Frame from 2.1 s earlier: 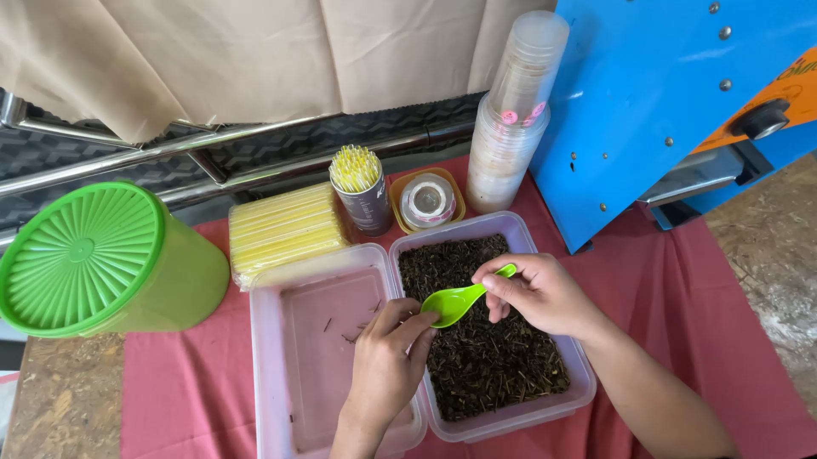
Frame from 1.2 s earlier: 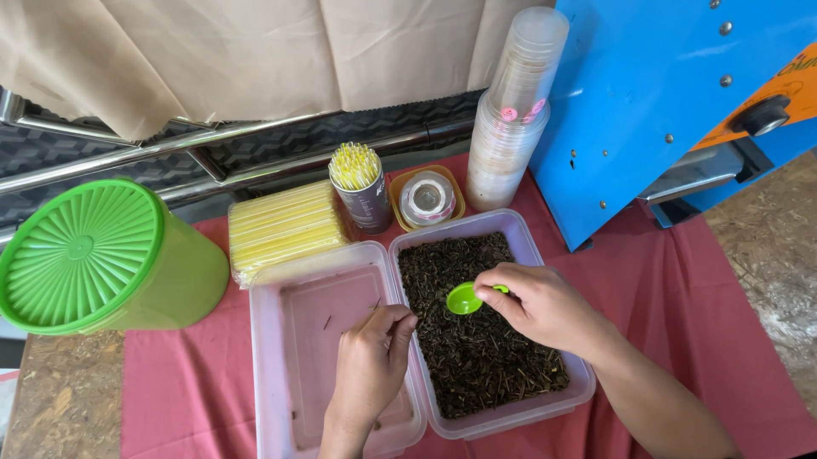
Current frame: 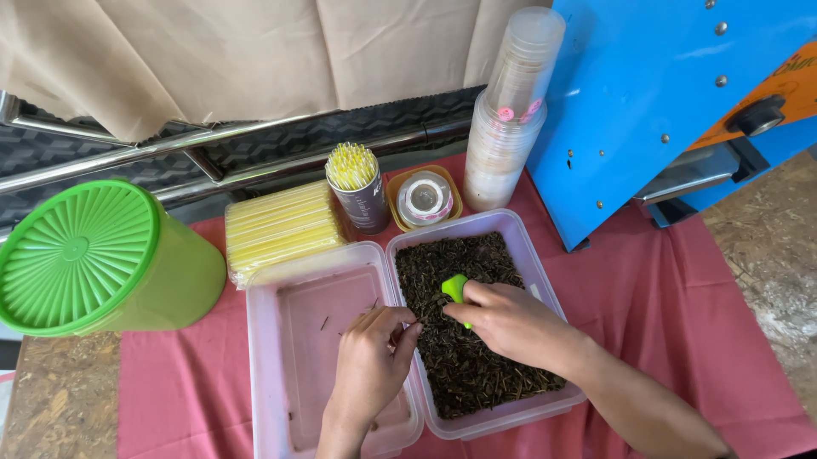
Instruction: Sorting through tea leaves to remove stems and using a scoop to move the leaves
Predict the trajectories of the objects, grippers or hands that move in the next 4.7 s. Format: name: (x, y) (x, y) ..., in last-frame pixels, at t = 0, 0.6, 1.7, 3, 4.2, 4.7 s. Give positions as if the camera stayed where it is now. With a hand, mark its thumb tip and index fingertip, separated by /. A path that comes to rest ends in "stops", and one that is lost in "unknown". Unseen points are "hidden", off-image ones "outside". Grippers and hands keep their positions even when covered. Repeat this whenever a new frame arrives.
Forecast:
green plastic scoop: (456, 288) (459, 285) (459, 293) (461, 250) (463, 265) (458, 290)
left hand: (416, 327)/(413, 328) (407, 318)/(408, 322) (390, 322)/(389, 326) (425, 352)/(407, 298) (421, 353)/(412, 308) (418, 338)/(409, 300)
right hand: (474, 324)/(447, 310) (461, 316)/(449, 300) (464, 302)/(456, 292) (484, 251)/(466, 241) (488, 253)/(470, 251) (481, 286)/(464, 280)

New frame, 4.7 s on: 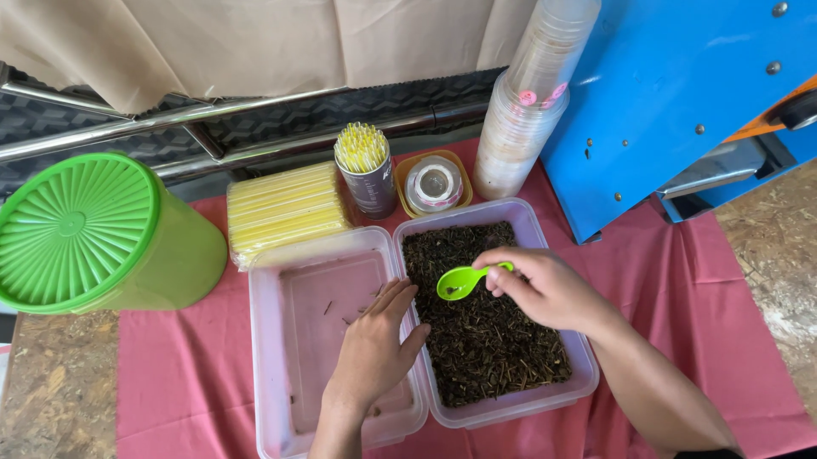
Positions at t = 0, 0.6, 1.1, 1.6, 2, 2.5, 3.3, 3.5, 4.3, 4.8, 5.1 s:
green plastic scoop: (467, 278) (473, 264) (485, 259) (495, 260) (484, 277) (504, 275) (485, 272) (483, 270) (472, 292) (470, 298) (471, 300)
left hand: (424, 326)/(416, 287) (426, 325)/(421, 292) (430, 327)/(423, 295) (428, 327)/(421, 296) (426, 329)/(420, 295) (425, 328)/(419, 294) (430, 325)/(418, 288) (427, 325)/(417, 290) (444, 320)/(440, 305) (442, 316)/(438, 324) (455, 319)/(435, 330)
right hand: (491, 275)/(474, 268) (485, 271)/(478, 264) (493, 261)/(493, 261) (502, 256)/(504, 261) (492, 263)/(489, 265) (509, 254)/(509, 257) (489, 256)/(483, 255) (491, 245)/(487, 254) (484, 262)/(478, 273) (484, 267)/(478, 279) (483, 272)/(479, 283)

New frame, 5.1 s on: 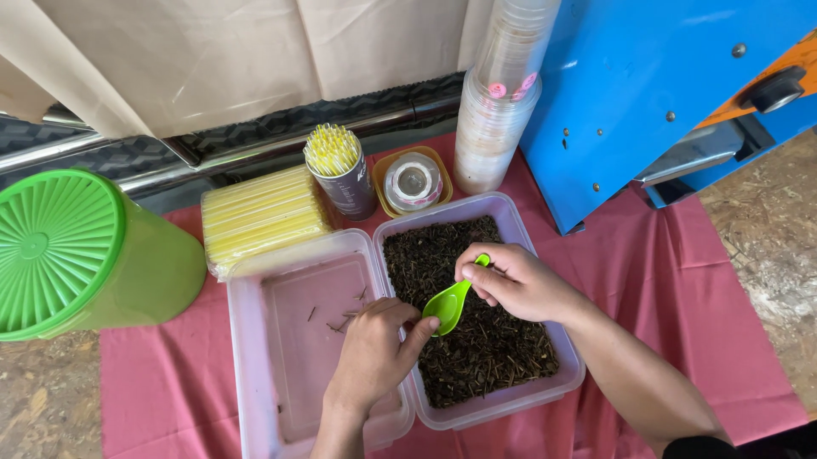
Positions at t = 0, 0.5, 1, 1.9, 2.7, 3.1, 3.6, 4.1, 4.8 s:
green plastic scoop: (452, 300) (448, 283) (444, 283) (454, 263) (431, 309) (442, 261) (431, 269) (437, 275) (436, 275)
left hand: (437, 320)/(419, 332) (436, 317)/(419, 335) (431, 316)/(409, 342) (407, 308)/(407, 319) (398, 302)/(400, 317) (402, 305)/(403, 316) (405, 311)/(402, 328) stops
right hand: (463, 270)/(460, 282) (472, 256)/(465, 266) (467, 259)/(460, 268) (472, 273)/(460, 262) (445, 314)/(439, 311) (463, 273)/(451, 263) (452, 287)/(438, 278) (452, 286)/(444, 284) (451, 288)/(444, 284)

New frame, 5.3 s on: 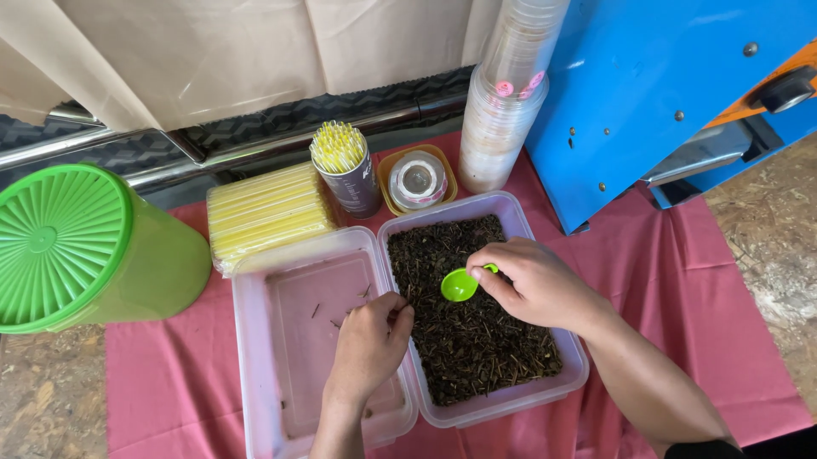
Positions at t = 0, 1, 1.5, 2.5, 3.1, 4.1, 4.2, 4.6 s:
green plastic scoop: (463, 282) (460, 293) (463, 290) (462, 272) (461, 274) (448, 295) (447, 294) (457, 270)
left hand: (406, 311)/(406, 322) (407, 311)/(402, 327) (406, 310)/(402, 330) (407, 317)/(405, 328) (332, 329)/(318, 360) (425, 312)/(417, 328) (423, 309)/(415, 327) (417, 314)/(419, 310)
right hand: (473, 274)/(468, 275) (466, 279)/(465, 284) (467, 263)/(468, 273) (484, 243)/(477, 253) (485, 247)/(477, 257) (470, 280)/(458, 281) (471, 280)/(460, 278) (482, 268)/(474, 265)

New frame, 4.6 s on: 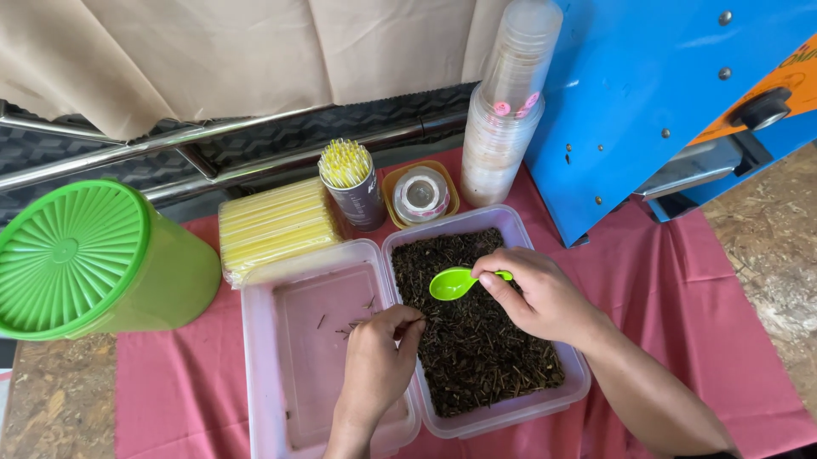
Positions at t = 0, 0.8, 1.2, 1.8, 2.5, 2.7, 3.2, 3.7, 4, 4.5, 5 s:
green plastic scoop: (458, 280) (458, 265) (462, 261) (460, 266) (462, 268) (465, 260) (487, 246) (480, 265) (471, 280) (467, 238) (456, 276)
short brown tea stem: hidden (387, 318) (358, 316) (355, 322) hidden hidden hidden hidden hidden hidden hidden
left hand: (420, 324)/(422, 321) (393, 323)/(393, 332) (355, 322)/(364, 320) (359, 326)/(360, 334) (348, 317)/(342, 338) (394, 324)/(397, 339) (429, 336)/(417, 353) stops
right hand: (482, 279)/(475, 276) (487, 271)/(473, 256) (490, 264)/(478, 251) (484, 269)/(474, 254) (484, 272)/(475, 260) (487, 263)/(476, 252) (499, 246)/(491, 240) (482, 260)/(480, 264) (479, 270)/(473, 267) (483, 252)/(470, 233) (476, 291)/(458, 281)

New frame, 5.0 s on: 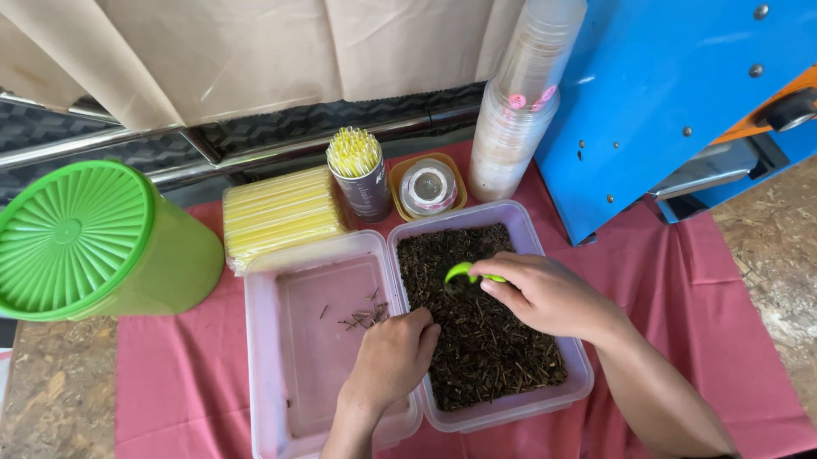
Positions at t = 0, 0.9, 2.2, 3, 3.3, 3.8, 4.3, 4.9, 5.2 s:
green plastic scoop: (463, 270) (453, 260) (468, 268) (474, 269) (475, 270) (475, 271) (457, 296) (462, 283) (464, 266)
small dark tea stem: hidden hidden hidden hidden hidden (458, 286) (437, 312) (432, 314) (429, 315)
left hand: (435, 327)/(420, 341) (434, 327)/(420, 343) (432, 327)/(422, 339) (433, 327)/(425, 338) (433, 328)/(427, 337) (429, 324)/(422, 337) (434, 322)/(426, 331) (427, 321)/(418, 339) (423, 320)/(429, 322)
right hand: (483, 286)/(465, 275) (482, 277)/(460, 257) (482, 278)/(465, 267) (490, 264)/(479, 258) (489, 254)/(482, 258) (498, 243)/(485, 254) (480, 275)/(467, 279) (484, 283)/(473, 271) (490, 283)/(475, 270)

